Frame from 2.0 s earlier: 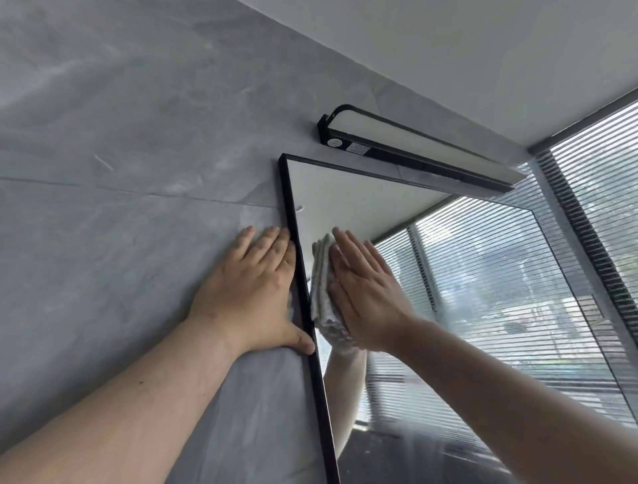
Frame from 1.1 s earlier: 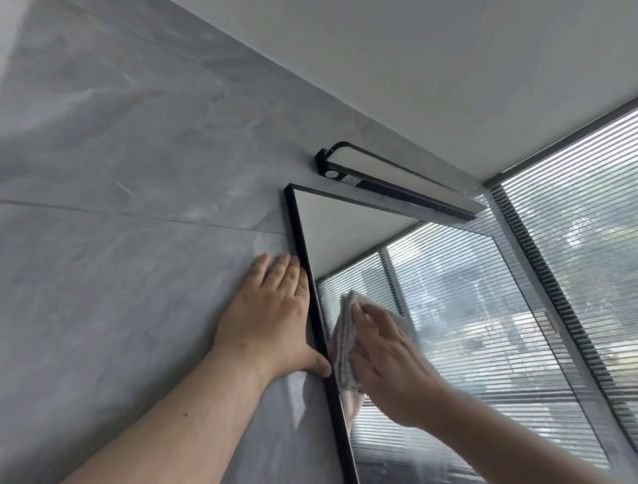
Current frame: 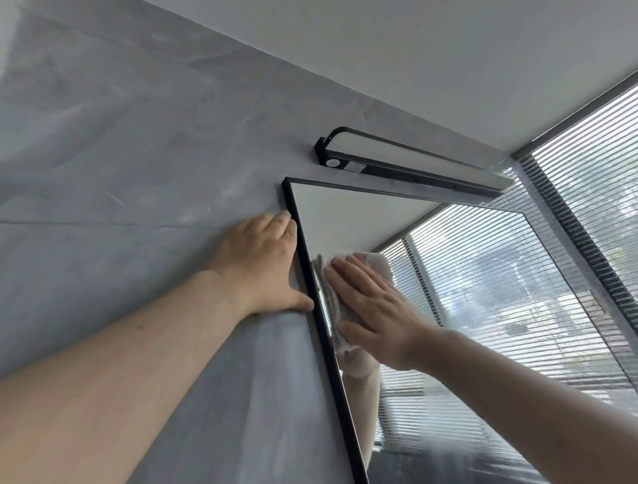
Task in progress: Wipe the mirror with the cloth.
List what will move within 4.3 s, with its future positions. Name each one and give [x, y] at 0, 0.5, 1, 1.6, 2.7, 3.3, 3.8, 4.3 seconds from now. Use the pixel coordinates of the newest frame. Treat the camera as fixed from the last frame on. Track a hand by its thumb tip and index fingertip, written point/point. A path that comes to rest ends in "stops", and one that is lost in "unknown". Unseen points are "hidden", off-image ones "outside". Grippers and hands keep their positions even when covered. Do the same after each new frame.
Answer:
light grey cloth: [344, 294] [364, 215] [468, 282] [370, 312] [378, 416] outside [380, 339] [492, 383]
left hand: [324, 303]/[297, 222] [324, 300]/[294, 208] [326, 298]/[297, 211] [325, 296]/[293, 213] [333, 329]/[304, 251] [332, 332]/[303, 256] [342, 357]/[302, 256] [343, 361]/[303, 258]
right hand: [339, 321]/[326, 264] [356, 222]/[356, 190] [471, 265]/[470, 275] [360, 330]/[353, 277] [362, 435]/[364, 370] outside/[385, 445] [363, 345]/[375, 299] [479, 380]/[494, 360]

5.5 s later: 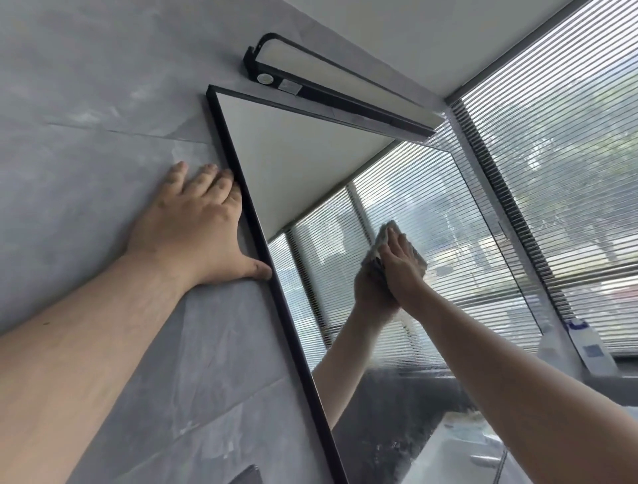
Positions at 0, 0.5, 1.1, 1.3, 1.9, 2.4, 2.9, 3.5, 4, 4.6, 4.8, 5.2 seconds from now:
light grey cloth: [385, 251] [298, 235] [324, 344] [296, 261] [357, 432] [339, 368] [361, 420] outside [343, 372] outside [416, 438] [400, 421]
left hand: [282, 266]/[237, 175] [281, 268]/[236, 175] [280, 282]/[239, 199] [282, 284]/[240, 202] [292, 306]/[246, 214] [314, 369]/[263, 261] [314, 369]/[266, 272] [312, 371]/[266, 278] [310, 368]/[266, 276] [314, 371]/[268, 278] [313, 370]/[267, 277] [310, 370]/[265, 282]
right hand: [381, 245]/[386, 226] [285, 245]/[282, 207] [314, 370]/[304, 315] [284, 275]/[280, 233] [348, 458]/[339, 393] [329, 391]/[327, 337] [348, 439]/[359, 381] outside [319, 407]/[341, 341] outside/[445, 467] [411, 447]/[428, 400] [409, 436]/[411, 384]

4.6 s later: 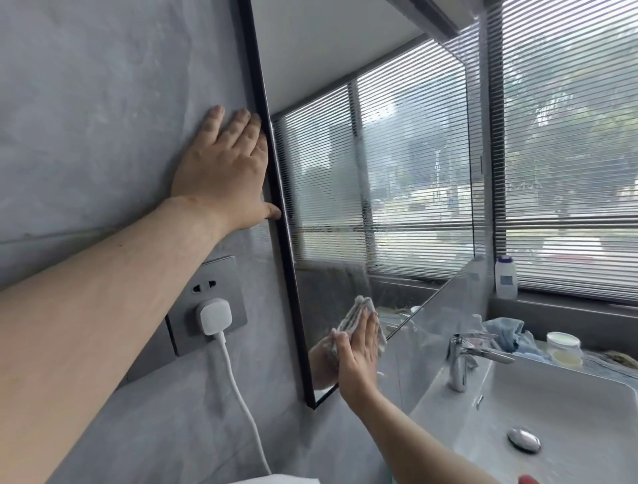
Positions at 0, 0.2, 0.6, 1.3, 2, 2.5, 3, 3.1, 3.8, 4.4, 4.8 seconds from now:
light grey cloth: [354, 321] [352, 281] [344, 268] [320, 338] [323, 370] [299, 246] [345, 336] [344, 322] [369, 266] [307, 171] [317, 264]
left hand: [287, 208]/[260, 121] [286, 208]/[259, 120] [284, 207]/[257, 125] [281, 211]/[255, 131] [281, 210]/[256, 131] [280, 209]/[254, 133] [280, 209]/[256, 135] [280, 210]/[256, 136] [278, 207]/[255, 133] [276, 208]/[253, 137] [279, 209]/[257, 139]
right hand: [341, 332]/[366, 305] [347, 281]/[369, 262] [347, 275]/[360, 248] [312, 359]/[321, 315] [307, 401]/[322, 354] [286, 268]/[303, 224] [342, 346]/[361, 321] [339, 329]/[359, 303] [369, 265]/[374, 257] [296, 184]/[305, 148] [306, 281]/[304, 245]

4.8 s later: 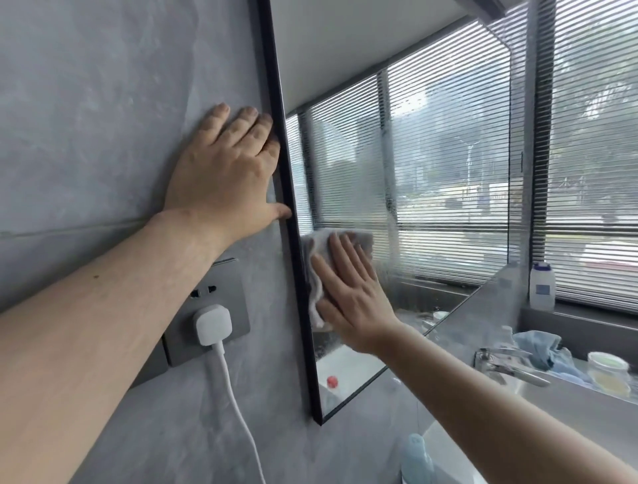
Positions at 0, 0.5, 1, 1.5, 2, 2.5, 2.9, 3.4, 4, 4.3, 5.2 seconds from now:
light grey cloth: [331, 269] [315, 158] [415, 257] [376, 187] [411, 291] [392, 229] [419, 299] [343, 330] [340, 303] [342, 330] [306, 328]
left hand: [292, 209]/[270, 130] [283, 211]/[263, 134] [284, 213]/[264, 138] [303, 246]/[269, 140] [309, 260]/[272, 147] [311, 257]/[269, 146] [279, 219]/[268, 141] [310, 256]/[271, 145] [310, 255]/[276, 144] [311, 256]/[276, 146] [308, 254]/[278, 150]
right hand: [319, 288]/[318, 247] [303, 184]/[302, 128] [455, 272]/[436, 249] [372, 192]/[388, 170] [415, 288]/[425, 283] [388, 233]/[406, 214] [418, 299]/[429, 292] [331, 350]/[354, 312] [328, 321]/[348, 280] [364, 330]/[356, 318] [320, 323]/[316, 316]

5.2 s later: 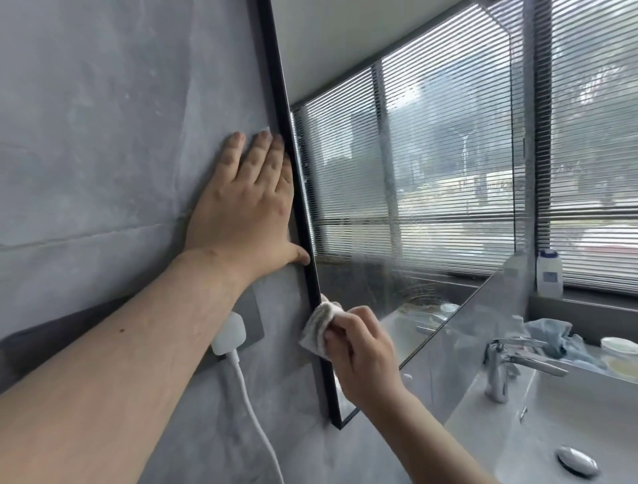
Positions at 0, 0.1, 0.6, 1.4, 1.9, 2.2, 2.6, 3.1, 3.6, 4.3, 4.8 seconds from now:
light grey cloth: [321, 329] [319, 317] [320, 174] [313, 154] [301, 76] [368, 98] [333, 111] [408, 154] [341, 214] [318, 253] [342, 153]
left hand: [319, 252]/[283, 144] [320, 249]/[282, 142] [316, 252]/[280, 144] [306, 259]/[266, 167] [301, 175]/[260, 64] [297, 180]/[257, 74] [299, 186]/[251, 91] [301, 191]/[256, 89] [296, 192]/[261, 98] [305, 197]/[269, 99] [317, 218]/[274, 103]
right hand: [335, 323]/[330, 317] [329, 306]/[328, 305] [332, 168]/[326, 171] [312, 159]/[305, 137] [304, 80]/[298, 58] [378, 68]/[377, 64] [345, 114]/[340, 92] [414, 154]/[408, 149] [355, 225]/[350, 197] [324, 271]/[319, 240] [354, 148]/[345, 142]

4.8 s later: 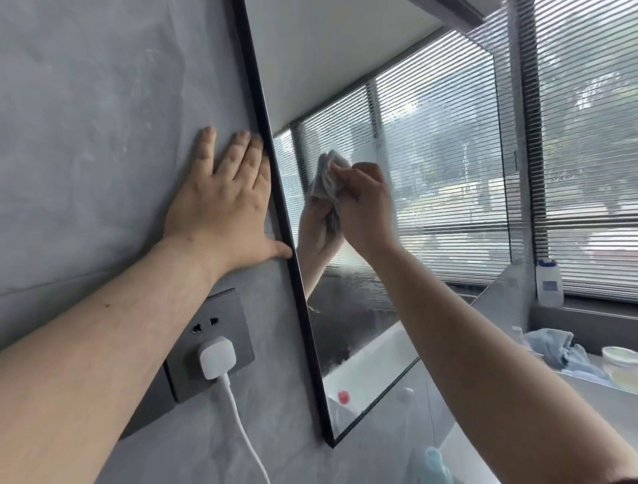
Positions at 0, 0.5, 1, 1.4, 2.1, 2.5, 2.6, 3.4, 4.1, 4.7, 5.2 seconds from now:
light grey cloth: [328, 182] [345, 363] [315, 270] [349, 380] [305, 243] [325, 315] [314, 280] [340, 189] [407, 277] [375, 268] [410, 319]
left hand: [303, 245]/[261, 142] [302, 245]/[263, 143] [293, 253]/[262, 167] [295, 254]/[262, 169] [294, 250]/[265, 169] [297, 251]/[267, 167] [296, 249]/[266, 166] [292, 253]/[261, 173] [293, 261]/[259, 179] [287, 265]/[256, 187] [291, 263]/[258, 185]
right hand: [339, 177]/[331, 171] [343, 386]/[331, 383] [312, 263]/[307, 259] [340, 391]/[328, 370] [320, 247]/[306, 227] [327, 321]/[314, 303] [318, 280]/[305, 262] [350, 184]/[339, 178] [419, 272]/[418, 265] [382, 276]/[380, 259] [417, 321]/[412, 313]

